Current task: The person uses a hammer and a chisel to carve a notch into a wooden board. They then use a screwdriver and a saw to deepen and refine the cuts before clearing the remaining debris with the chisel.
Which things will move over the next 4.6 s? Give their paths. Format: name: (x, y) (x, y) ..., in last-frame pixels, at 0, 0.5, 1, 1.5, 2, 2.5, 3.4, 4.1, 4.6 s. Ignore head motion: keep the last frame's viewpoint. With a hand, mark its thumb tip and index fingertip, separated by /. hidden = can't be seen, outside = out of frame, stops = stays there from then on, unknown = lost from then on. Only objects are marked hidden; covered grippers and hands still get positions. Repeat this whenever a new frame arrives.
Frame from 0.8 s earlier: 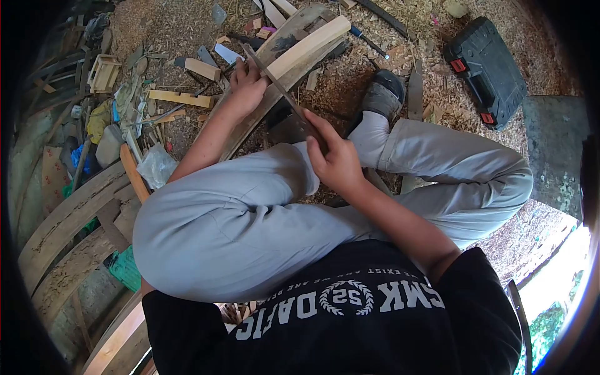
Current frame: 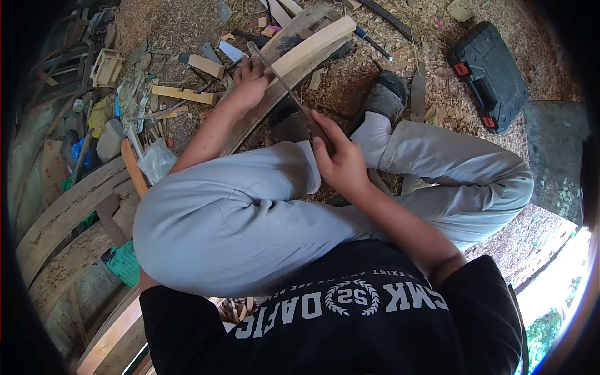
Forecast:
right hand: (318, 140)/(316, 113) (310, 136)/(311, 108) (311, 133)/(309, 107) (312, 136)/(310, 110) (315, 137)/(313, 111) (308, 130)/(307, 103) (315, 137)/(316, 109) (313, 138)/(315, 109) (310, 136)/(310, 108)

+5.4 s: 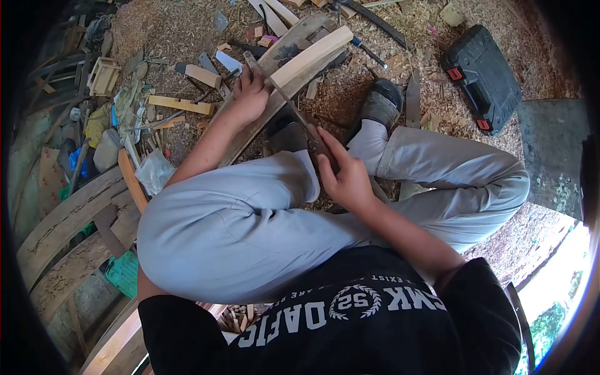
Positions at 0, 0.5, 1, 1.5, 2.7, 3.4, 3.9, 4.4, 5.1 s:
hand saw with dark wooden handle: (293, 109) (282, 95) (289, 102) (296, 111) (293, 106) (297, 111) (286, 98) (283, 99) (292, 109)
curved light wooden board: (294, 66) (295, 66) (295, 66) (295, 65) (295, 65) (294, 66) (279, 78) stops
right hand: (318, 153)/(318, 127) (303, 134)/(307, 111) (309, 140)/(313, 118) (324, 159)/(328, 136) (315, 146)/(319, 125) (325, 160)/(329, 136) (299, 122)/(303, 105) (297, 124)/(301, 109) (316, 146)/(319, 128)

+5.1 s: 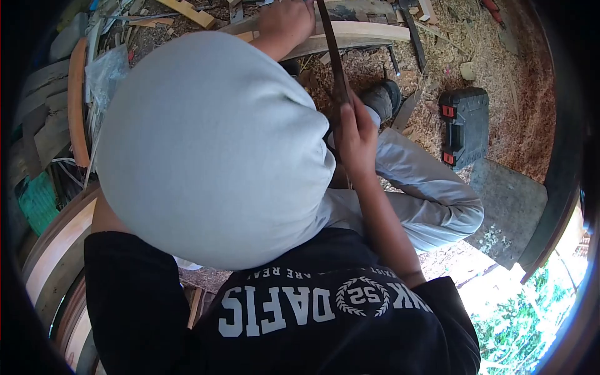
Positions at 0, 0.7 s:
hand saw with dark wooden handle: (336, 62) (339, 77)
left hand: (311, 2)/(296, 17) outside/(290, 5)
right hand: (344, 107)/(346, 93) (347, 125)/(351, 109)

